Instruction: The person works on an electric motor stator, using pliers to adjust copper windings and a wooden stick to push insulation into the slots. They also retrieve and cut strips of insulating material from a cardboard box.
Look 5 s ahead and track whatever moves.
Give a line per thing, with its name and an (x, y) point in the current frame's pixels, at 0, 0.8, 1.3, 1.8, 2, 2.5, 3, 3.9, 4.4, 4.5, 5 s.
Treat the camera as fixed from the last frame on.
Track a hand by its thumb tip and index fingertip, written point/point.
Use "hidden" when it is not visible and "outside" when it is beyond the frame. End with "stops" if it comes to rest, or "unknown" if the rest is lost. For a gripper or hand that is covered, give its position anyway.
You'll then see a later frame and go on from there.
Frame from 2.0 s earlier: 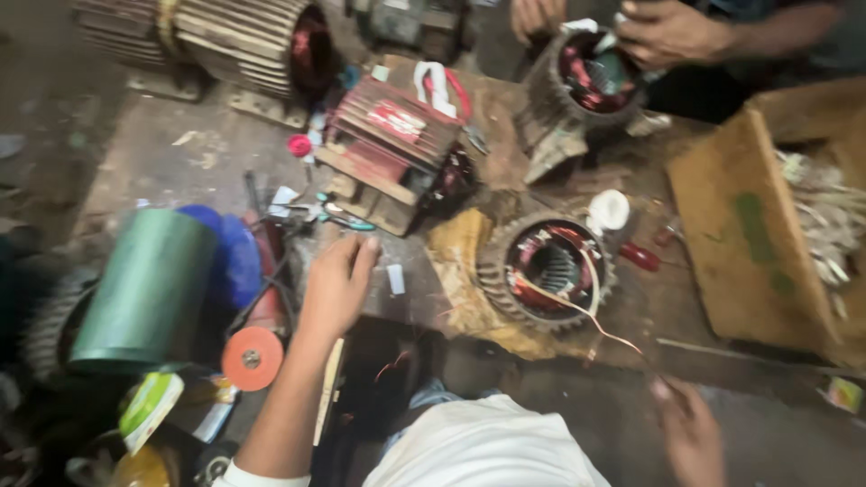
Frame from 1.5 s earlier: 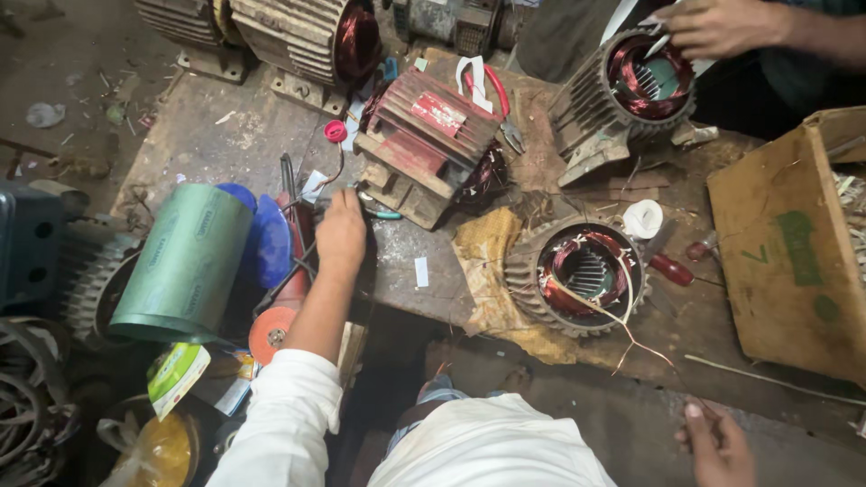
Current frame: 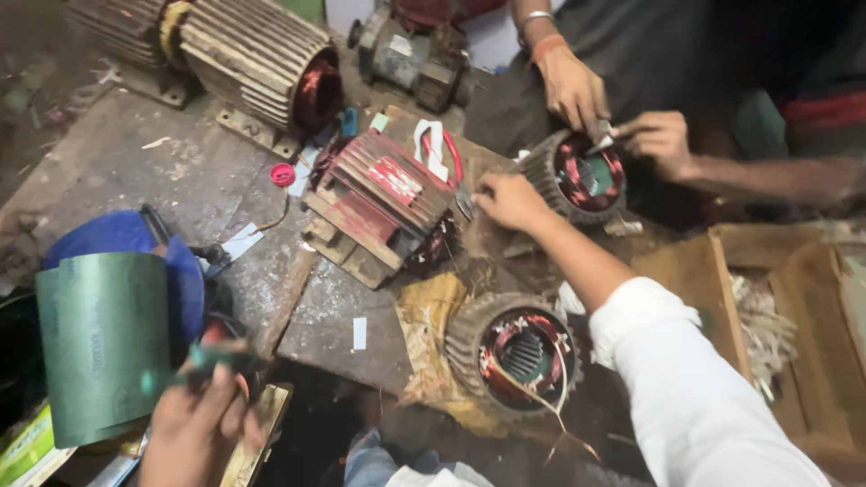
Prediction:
teal-handled needle-nose pliers: (203, 360) (155, 446) (422, 450) (483, 448) (512, 405) (514, 375) (507, 383) (527, 368) (196, 233) (159, 212) (496, 436)
red-handled pliers: (455, 173) (515, 188) outside (690, 449) (631, 425) (588, 442) (554, 415) (538, 401) (574, 451) (592, 457) outside
left hand: (212, 372)/(232, 354) (208, 463)/(94, 448) (409, 483)/(378, 477) (478, 476)/(449, 464) (532, 459)/(497, 432) (542, 421)/(514, 402) (534, 427)/(510, 408) (496, 386)/(493, 380) (226, 243)/(210, 257) (191, 223)/(183, 240) (475, 456)/(463, 433)
right hand: (464, 192)/(471, 179) (536, 197)/(543, 195) outside (674, 464)/(664, 452) (624, 445)/(608, 434) (586, 465)/(568, 451) (553, 439)/(548, 434) (531, 416)/(518, 413) (572, 464)/(554, 447) (586, 470)/(568, 452) outside

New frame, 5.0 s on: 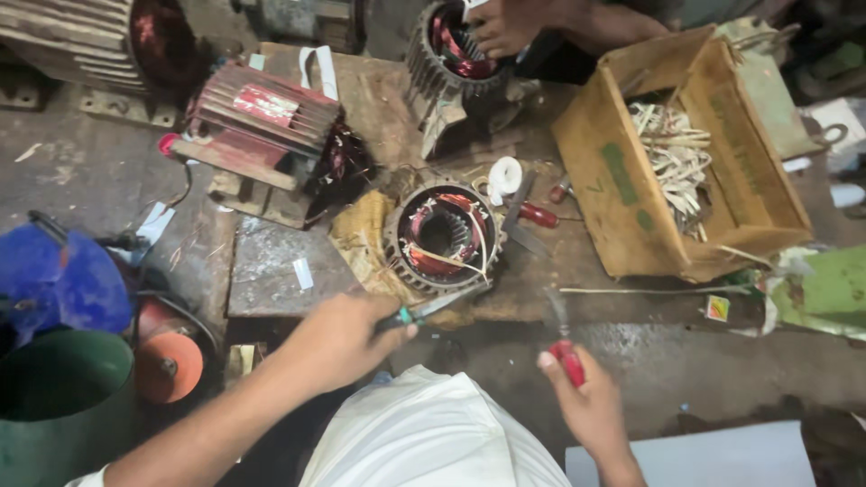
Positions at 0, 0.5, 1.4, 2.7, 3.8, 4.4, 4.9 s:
teal-handled needle-nose pliers: (425, 308) (435, 294) (437, 290) (436, 292) (424, 307) (424, 305) (440, 324)
red-handled pliers: (564, 346) (522, 348) (516, 326) (513, 330) (502, 328) (500, 332) (542, 359)
left hand: (412, 331)/(401, 319) (418, 312)/(406, 301) (426, 304)/(398, 301) (423, 305)/(395, 302) (414, 325)/(388, 321) (412, 321)/(384, 318) (431, 338)/(402, 329)
right hand: (546, 357)/(555, 361) (515, 369)/(528, 369) (505, 343)/(509, 319) (510, 357)/(522, 330) (501, 350)/(502, 338) (492, 349)/(511, 353) (527, 362)/(527, 362)

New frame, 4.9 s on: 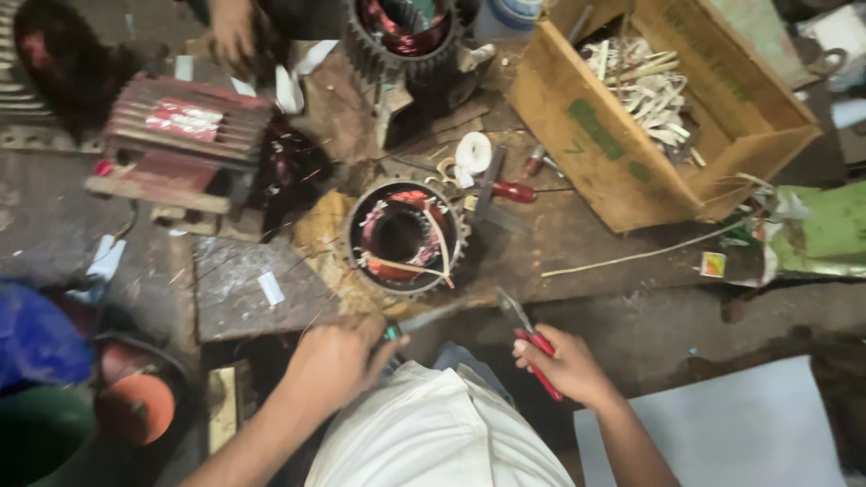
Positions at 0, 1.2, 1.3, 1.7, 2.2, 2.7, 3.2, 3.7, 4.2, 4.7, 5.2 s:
teal-handled needle-nose pliers: (413, 323) (518, 276) stops
red-handled pliers: (530, 340) (566, 218) stops
left hand: (404, 340)/(374, 333) (432, 276)/(417, 254) (428, 279)/(413, 252) (430, 275)/(416, 260) (423, 264)/(416, 260) (423, 255)/(411, 261) (420, 260)/(409, 256) (416, 267)/(406, 260) (405, 274)/(397, 265) (420, 266)/(408, 249) (434, 252)/(424, 243)
right hand: (516, 344)/(517, 342) (456, 253)/(429, 241) (440, 250)/(408, 236) (435, 261)/(417, 244) (436, 246)/(426, 241) (440, 239)/(435, 234) (436, 246)/(429, 230) (430, 253)/(423, 245) (452, 238)/(442, 233) (457, 236)/(442, 233) (452, 230)/(445, 227)

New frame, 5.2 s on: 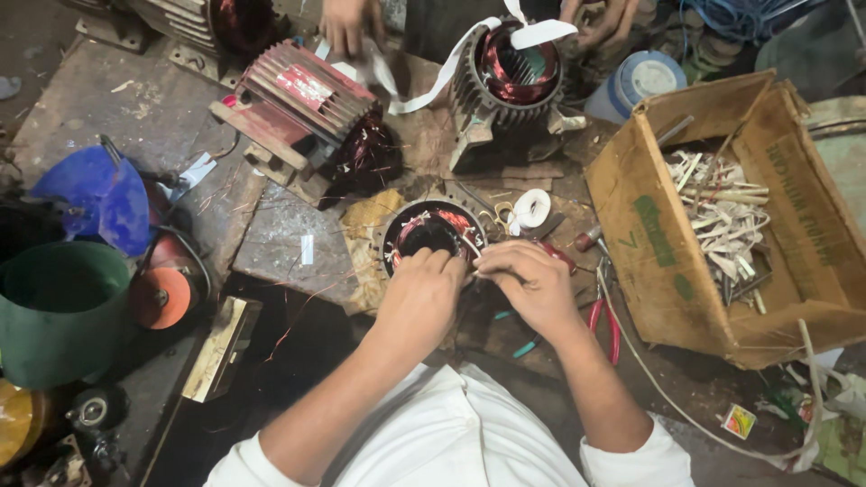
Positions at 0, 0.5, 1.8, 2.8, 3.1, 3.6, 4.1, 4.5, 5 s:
small motor stator with copper windings: (433, 243) (433, 243) (433, 243) (433, 243) (433, 243) (433, 243) (433, 253) (456, 288) (414, 260)
thin copper wire piece: hidden hidden hidden hidden hidden hidden hidden (335, 414) (362, 393)
left hand: (464, 284)/(459, 273) (457, 289)/(460, 275) (477, 249)/(487, 243) (446, 249)/(465, 239) (443, 252)/(455, 243) (436, 266)/(452, 236) (366, 204)/(388, 194) (394, 268)/(407, 232) (391, 291)/(356, 258)
right hand: (489, 272)/(484, 266) (488, 271)/(484, 263) (471, 277)/(490, 271) (472, 277)/(479, 257) (474, 277)/(480, 260) (500, 294)/(510, 262) (484, 301)/(506, 265) (501, 281)/(518, 255) (440, 213)/(439, 175)

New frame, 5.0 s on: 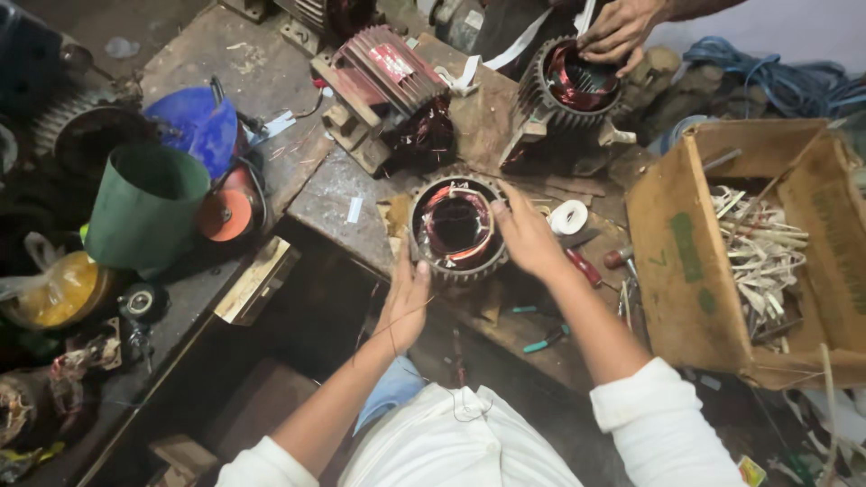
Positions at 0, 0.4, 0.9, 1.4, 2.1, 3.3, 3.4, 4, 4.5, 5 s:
thin copper wire piece: (386, 331) (388, 327) (391, 318) (391, 318) (391, 318) (594, 318) (586, 316) (545, 307) hidden hidden
left hand: (429, 256)/(402, 224) (391, 360)/(405, 344) (387, 245)/(391, 231) (491, 252)/(506, 241) (419, 265)/(421, 232) (456, 261)/(463, 243) (454, 265)/(466, 252) (488, 279)/(481, 266) (418, 294)/(414, 292) (392, 282)/(393, 282)
right hand: (488, 194)/(494, 164) (465, 182)/(466, 182) (536, 232)/(519, 234) (501, 257)/(505, 247) (487, 273)/(489, 248) (563, 244)/(542, 237) (542, 238)/(516, 237) (495, 303)/(498, 295) (538, 346)/(543, 331) (865, 392)/outside

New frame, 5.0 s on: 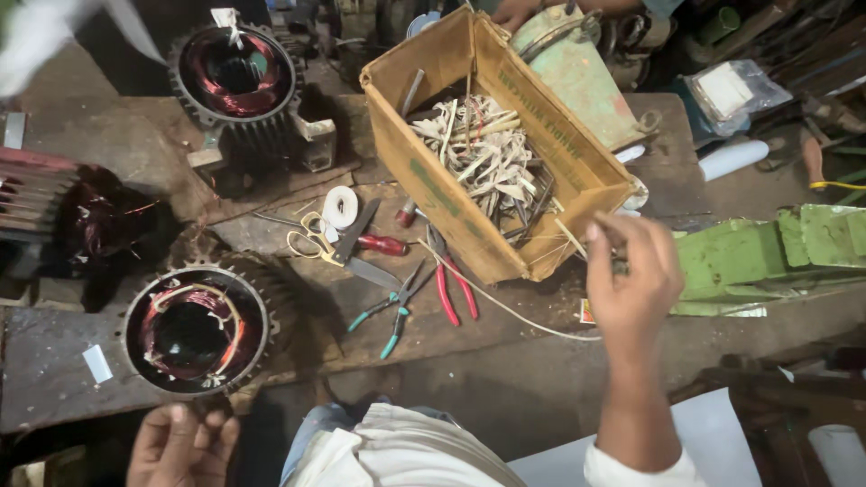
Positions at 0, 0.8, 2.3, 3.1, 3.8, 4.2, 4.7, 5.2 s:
cardboard box of insulation scraps: (490, 152) (490, 152) (490, 152) (490, 152) (490, 152) (471, 162) (635, 176) (732, 267)
long cream insulation sleeve: hidden hidden (619, 72) (632, 153) hidden hidden hidden hidden
left hand: (184, 406)/(186, 403) (199, 404)/(186, 395) (199, 404)/(192, 399) (204, 405)/(191, 396) (137, 443)/(132, 435) (136, 435)/(134, 429) (102, 372)/(92, 369) (139, 373)/(132, 370)
right hand: (593, 229)/(602, 218) (469, 123)/(462, 114) (665, 58)/(665, 49) (739, 128)/(736, 118) (534, 264)/(547, 242) (521, 247)/(533, 240) (715, 334)/(742, 338) (783, 471)/(809, 454)

